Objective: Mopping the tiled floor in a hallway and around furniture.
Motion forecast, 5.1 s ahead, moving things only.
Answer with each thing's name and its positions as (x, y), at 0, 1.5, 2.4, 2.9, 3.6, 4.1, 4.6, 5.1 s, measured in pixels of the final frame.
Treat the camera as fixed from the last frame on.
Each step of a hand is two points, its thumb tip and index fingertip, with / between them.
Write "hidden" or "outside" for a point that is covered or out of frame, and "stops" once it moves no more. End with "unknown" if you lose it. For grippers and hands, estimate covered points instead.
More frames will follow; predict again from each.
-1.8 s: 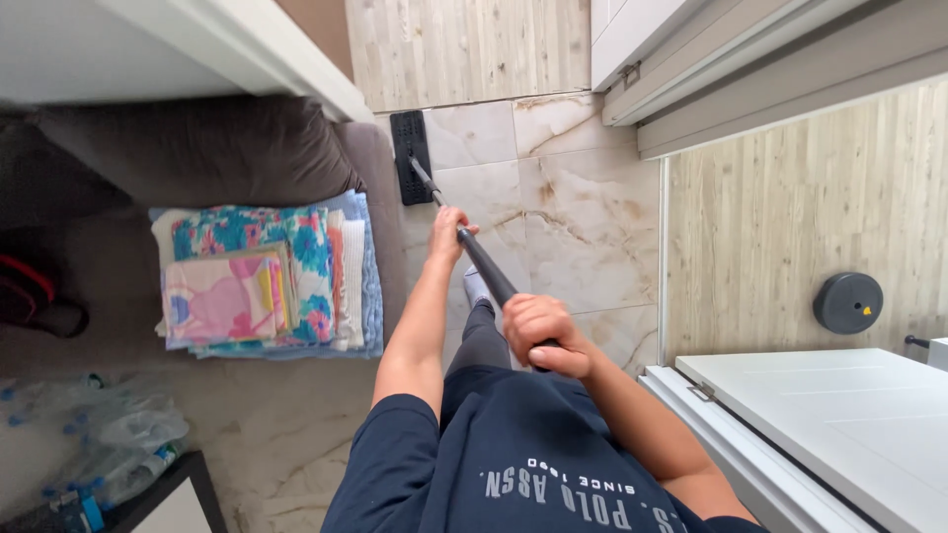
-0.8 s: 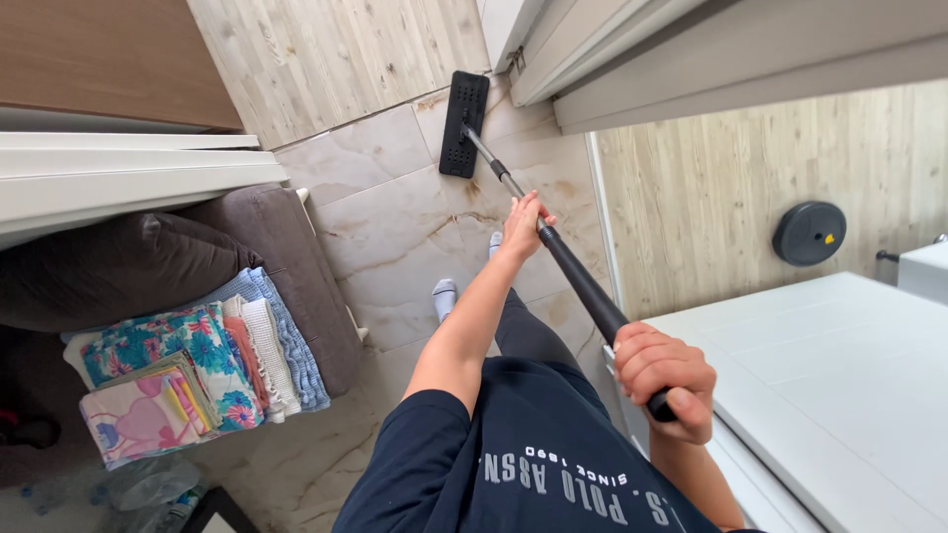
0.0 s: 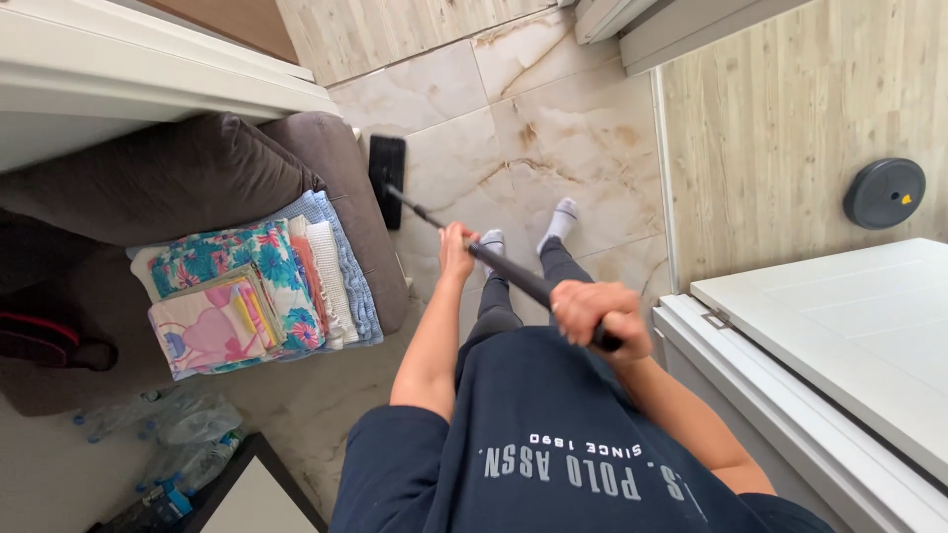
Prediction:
flat mop with black and silver handle: (467, 243) (736, 308) (629, 376) (699, 456) (512, 425) (603, 481) (640, 513) (534, 482)
left hand: (482, 231)/(472, 229) (689, 302)/(699, 298) (596, 337)/(589, 335) (655, 413)/(662, 414) (494, 375)/(498, 374) (586, 426)/(583, 423) (614, 465)/(620, 466) (524, 433)/(530, 431)
right hand: (620, 322)/(593, 341) outside/(889, 516) outside outside outside outside outside outside

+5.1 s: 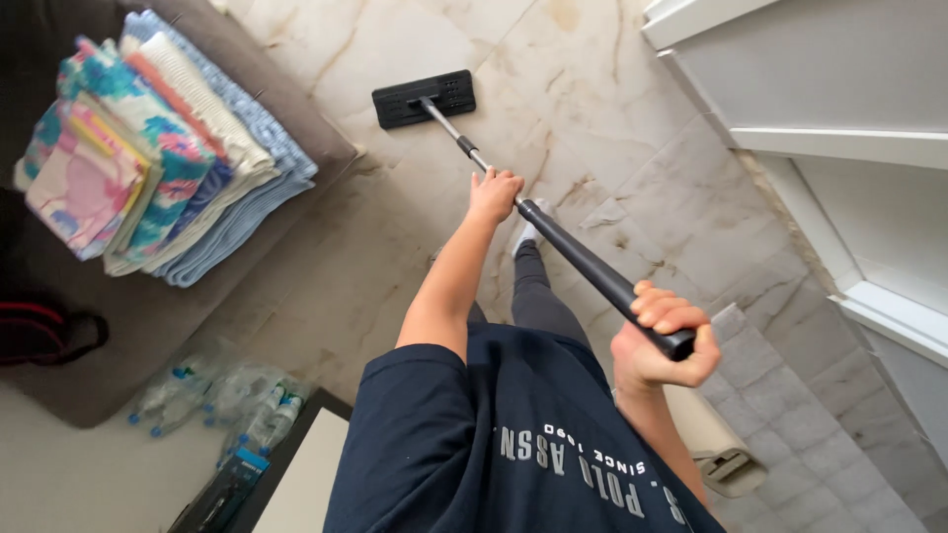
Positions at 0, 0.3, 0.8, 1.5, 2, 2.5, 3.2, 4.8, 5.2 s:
flat mop with black and silver handle: (515, 200) (455, 251) (391, 307) (406, 325) (378, 297) (391, 261) (304, 249) (299, 235) (324, 221)
left hand: (515, 198)/(522, 194) (473, 241)/(478, 235) (414, 283)/(416, 277) (410, 297)/(412, 292) (391, 291)/(384, 278) (374, 247)/(352, 249) (308, 242)/(291, 255) (288, 228)/(273, 240) (322, 221)/(306, 224)
right hand: (710, 331)/(672, 330) (548, 405)/(548, 414) (523, 415)/(499, 424) (457, 407)/(464, 387) (452, 345)/(451, 320) (427, 264)/(449, 261) (316, 253)/(337, 248) (328, 232)/(347, 231) (366, 219)/(373, 215)

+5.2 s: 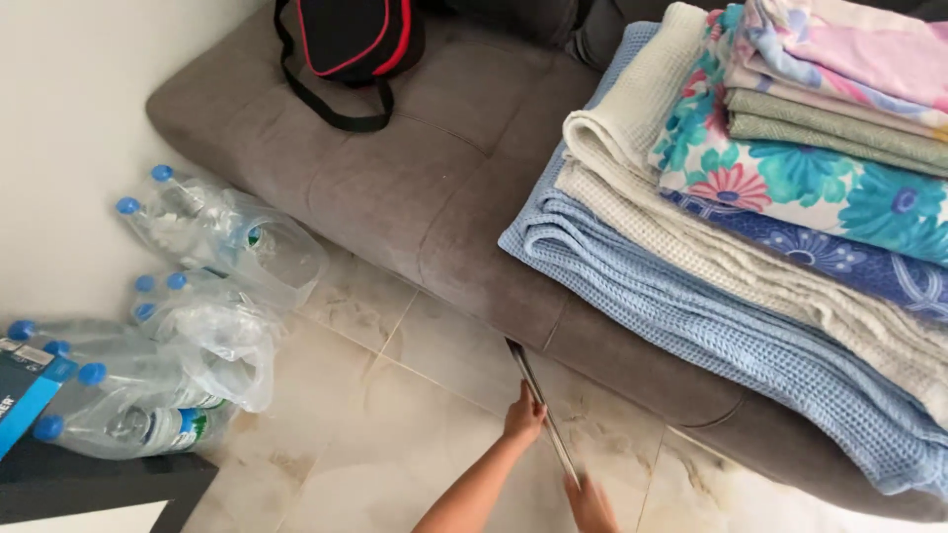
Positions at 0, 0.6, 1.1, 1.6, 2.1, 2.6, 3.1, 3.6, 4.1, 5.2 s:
flat mop with black and silver handle: (539, 403) (574, 422) (590, 474) (628, 532) (639, 531) outside (507, 421) (478, 411) (459, 502) outside
left hand: (547, 404)/(528, 376) (574, 387)/(562, 382) (603, 435)/(593, 430) outside (649, 496)/(638, 493) outside (487, 380)/(483, 382) (458, 378)/(447, 374) (428, 459)/(412, 462) (350, 441)/(313, 446)
right hand: (565, 476)/(569, 480) (576, 449)/(584, 460) outside outside outside outside (539, 459)/(550, 469) (514, 447)/(534, 454) outside unknown

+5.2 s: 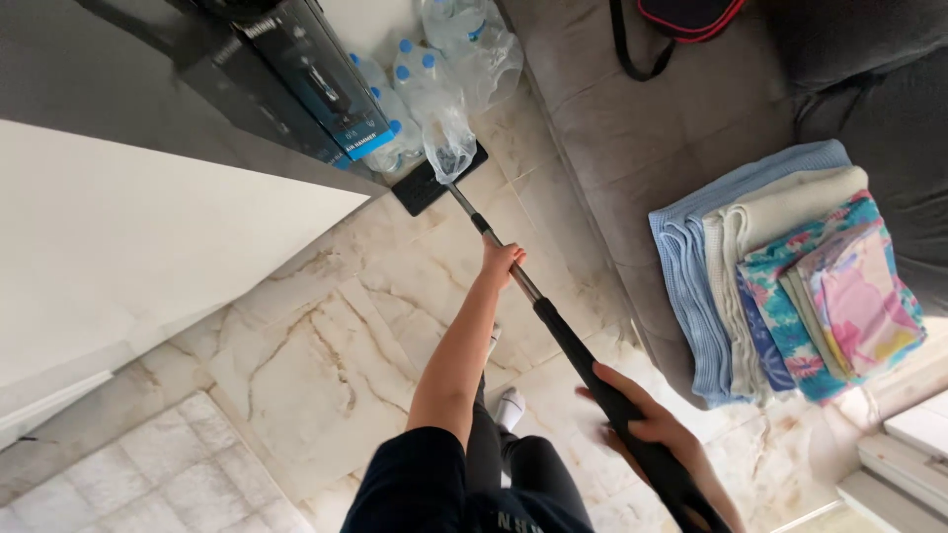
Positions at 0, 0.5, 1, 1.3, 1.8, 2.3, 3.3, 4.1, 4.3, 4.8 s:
flat mop with black and silver handle: (524, 281) (494, 309) (599, 400) (660, 494) outside (581, 512) outside outside outside outside
left hand: (517, 242)/(492, 229) (500, 275)/(496, 280) (561, 334)/(558, 330) (606, 414)/(602, 404) (584, 451)/(578, 434) (531, 393)/(533, 411) outside (531, 454)/(525, 445) (520, 445)/(514, 445) outside
right hand: (637, 425)/(596, 373) outside outside outside outside outside outside outside outside outside

